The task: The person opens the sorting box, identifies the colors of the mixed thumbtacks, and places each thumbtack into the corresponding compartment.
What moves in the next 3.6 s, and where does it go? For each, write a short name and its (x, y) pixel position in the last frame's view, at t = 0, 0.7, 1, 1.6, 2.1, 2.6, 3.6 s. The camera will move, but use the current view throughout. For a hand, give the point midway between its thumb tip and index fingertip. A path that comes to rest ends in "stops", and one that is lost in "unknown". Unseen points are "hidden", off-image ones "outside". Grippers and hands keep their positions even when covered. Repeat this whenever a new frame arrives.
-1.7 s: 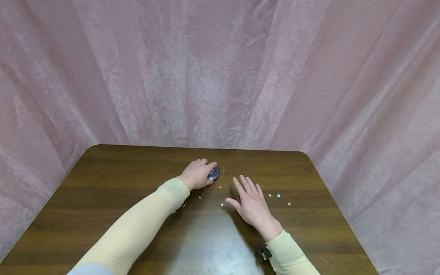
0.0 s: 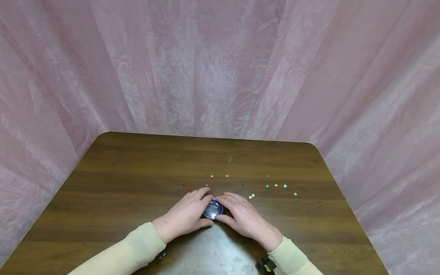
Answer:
left hand: (211, 209) (213, 212) (213, 213) (212, 214) (213, 211) (211, 197) (202, 201)

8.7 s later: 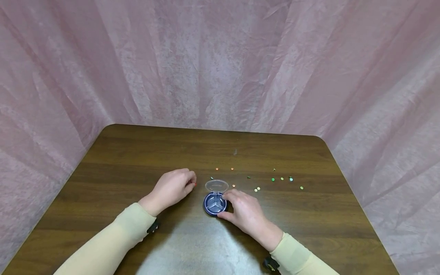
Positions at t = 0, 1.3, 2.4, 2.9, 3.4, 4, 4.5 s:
left hand: (191, 184) (206, 199) (192, 182) stops

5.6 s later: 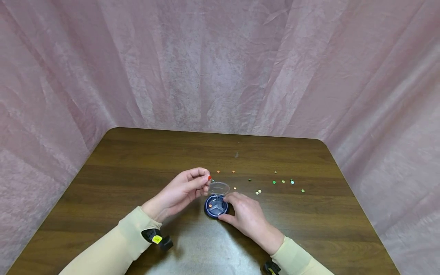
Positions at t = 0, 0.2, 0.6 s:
left hand: (208, 179) (207, 181) (210, 190)

